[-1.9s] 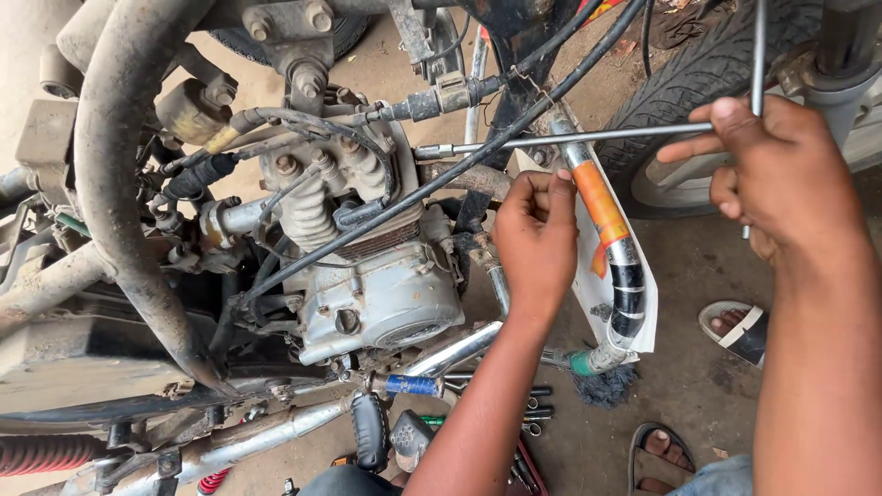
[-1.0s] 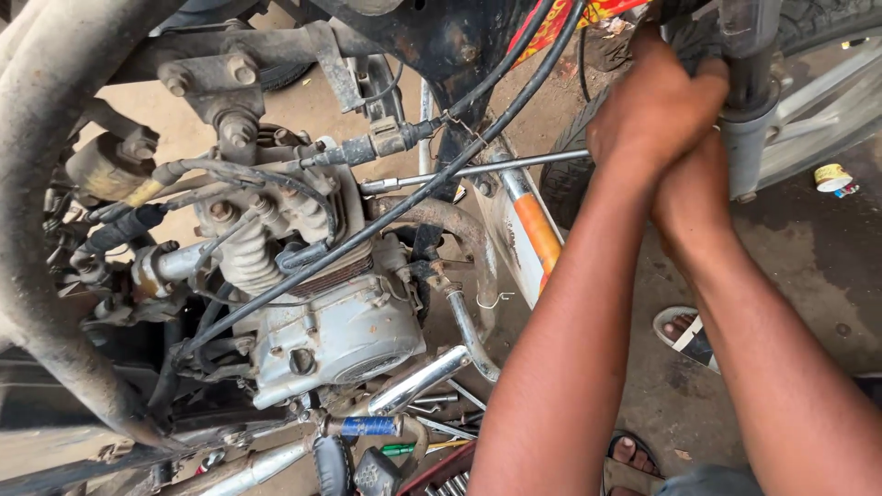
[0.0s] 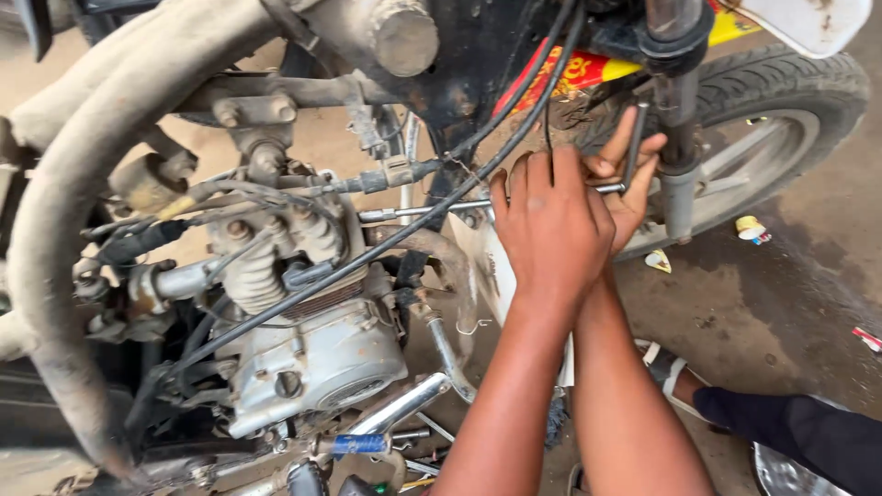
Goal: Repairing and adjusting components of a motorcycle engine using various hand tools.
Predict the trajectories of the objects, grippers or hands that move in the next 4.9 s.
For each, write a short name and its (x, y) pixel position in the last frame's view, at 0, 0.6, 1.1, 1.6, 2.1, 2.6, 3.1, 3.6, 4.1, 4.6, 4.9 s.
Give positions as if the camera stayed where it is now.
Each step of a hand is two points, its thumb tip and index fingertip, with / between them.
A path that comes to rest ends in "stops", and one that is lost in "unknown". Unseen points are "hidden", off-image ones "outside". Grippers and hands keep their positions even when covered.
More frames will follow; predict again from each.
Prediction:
steel T-handle socket wrench: (503, 201) (505, 212) (492, 210) (499, 210) (499, 213) (493, 209) (498, 216) (494, 217) stops
left hand: (582, 188)/(570, 164) (555, 216)/(544, 213) (561, 225)/(560, 199) (552, 222)/(568, 195) (554, 223)/(571, 202) (557, 219)/(572, 201) (567, 222)/(575, 202) (567, 225)/(572, 203) (558, 222)/(570, 201) (562, 222)/(567, 206) (554, 224)/(562, 205)
right hand: (653, 167)/(651, 131) (613, 217)/(591, 237) (614, 211)/(599, 212) (611, 197)/(613, 157) (698, 177)/(637, 185) (608, 208)/(599, 179) (614, 218)/(599, 209) (600, 209)/(586, 198) (618, 203)/(595, 207) (586, 221)/(583, 191) (589, 215)/(587, 203)

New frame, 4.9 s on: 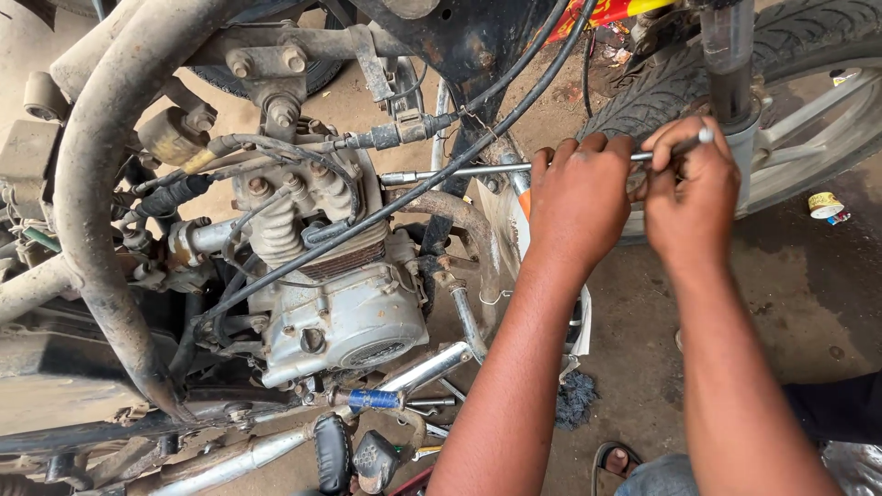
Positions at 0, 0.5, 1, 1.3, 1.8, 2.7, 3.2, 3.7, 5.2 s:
steel T-handle socket wrench: (537, 165) (534, 172) (549, 176) (546, 156) (553, 158) (547, 159) (543, 160) stops
left hand: (607, 180)/(618, 159) (607, 180)/(617, 157) (613, 186)/(628, 165) (610, 176)/(624, 154) (613, 169)/(626, 155) (611, 163)/(619, 148) (600, 169)/(611, 157) (603, 170)/(616, 153) (611, 172)/(614, 150)
right hand: (648, 171)/(648, 157) (658, 159)/(648, 133) (666, 139)/(634, 161) (666, 161)/(630, 127) unknown

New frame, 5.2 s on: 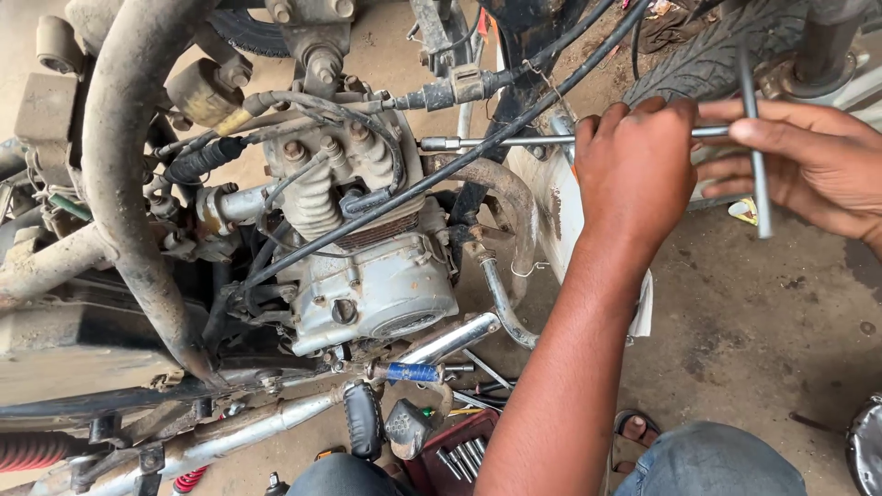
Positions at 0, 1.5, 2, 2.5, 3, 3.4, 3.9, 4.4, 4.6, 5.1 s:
steel T-handle socket wrench: (593, 138) (605, 141) (604, 137) (605, 139) (622, 136) (622, 131) (620, 135) (615, 128) (612, 123) (646, 115)
left hand: (679, 150)/(686, 125) (675, 147)/(679, 142) (704, 161)/(691, 137) (697, 151)/(708, 140) (689, 142)/(694, 140) (690, 148)/(692, 139) (683, 146)/(684, 141) (680, 149)/(694, 133) (706, 143)/(693, 127) (480, 180)/(470, 165)
right hand: (741, 130)/(708, 113) (789, 122)/(732, 129) (728, 166)/(714, 154) (769, 127)/(755, 97) (802, 130)/(766, 127) (755, 160)/(759, 97) (789, 141)/(771, 107) (796, 110)/(778, 99) (761, 132)/(732, 108) (772, 131)/(762, 120)

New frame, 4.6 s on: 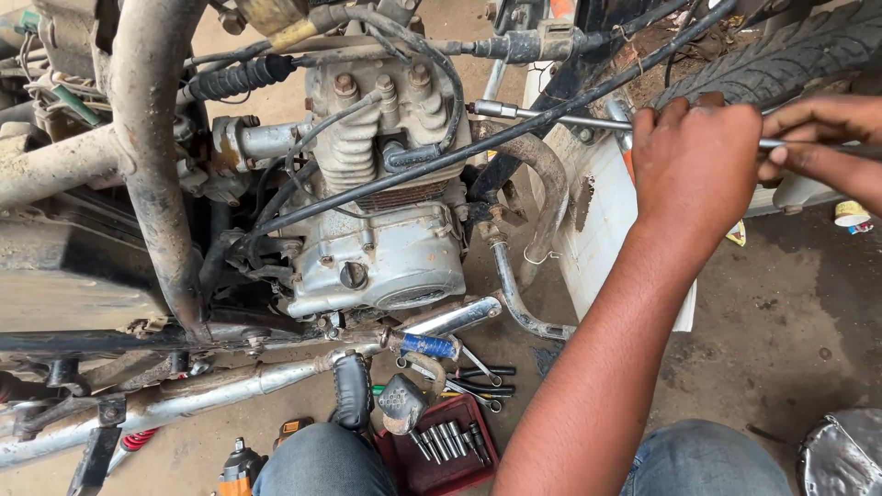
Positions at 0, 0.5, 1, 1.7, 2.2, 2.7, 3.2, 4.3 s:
steel T-handle socket wrench: (650, 128) (667, 130) (647, 131) (641, 122) (635, 122) (638, 118) (659, 130) (555, 102)
left hand: (756, 156)/(744, 138) (516, 169)/(504, 153) (497, 117)/(486, 104) (509, 101)/(508, 103) (503, 103)/(505, 100) (509, 102)/(508, 105) (510, 108)/(509, 105) (517, 116)/(515, 110)
right hand: (792, 156)/(765, 130) (789, 159)/(779, 148) (793, 175)/(786, 154) (743, 157)/(726, 134) (716, 139)/(705, 126) (596, 155)/(603, 142) (790, 191)/(776, 163) (860, 136)/(835, 129)

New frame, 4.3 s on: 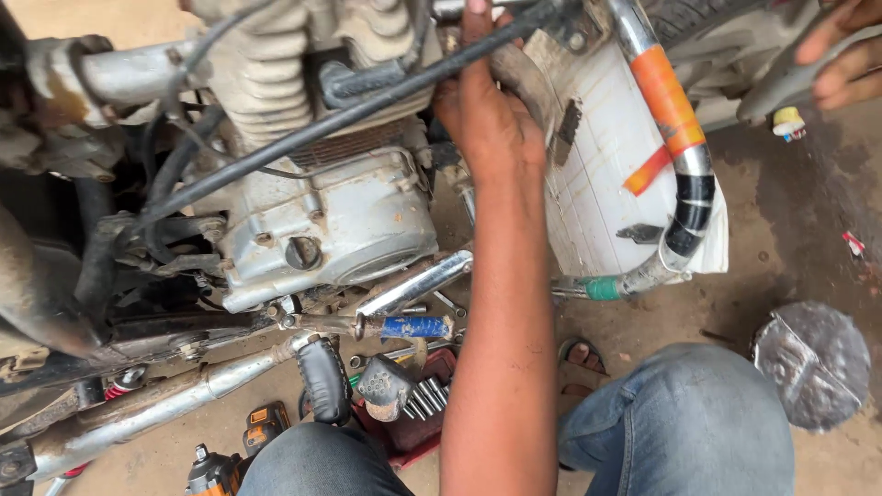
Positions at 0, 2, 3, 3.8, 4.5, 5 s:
steel T-handle socket wrench: (517, 3) (629, 19) (717, 185) (740, 242) (767, 310) (779, 322)
left hand: (481, 17)/(474, 10) (438, 9)/(430, 4) (449, 12)/(443, 21) (411, 5)/outside outside outside
right hand: (844, 31)/(818, 25) (706, 70)/(714, 18) (721, 236)/(709, 219) (646, 229)/(641, 218) (835, 284)/(765, 328) (845, 274)/(821, 301)

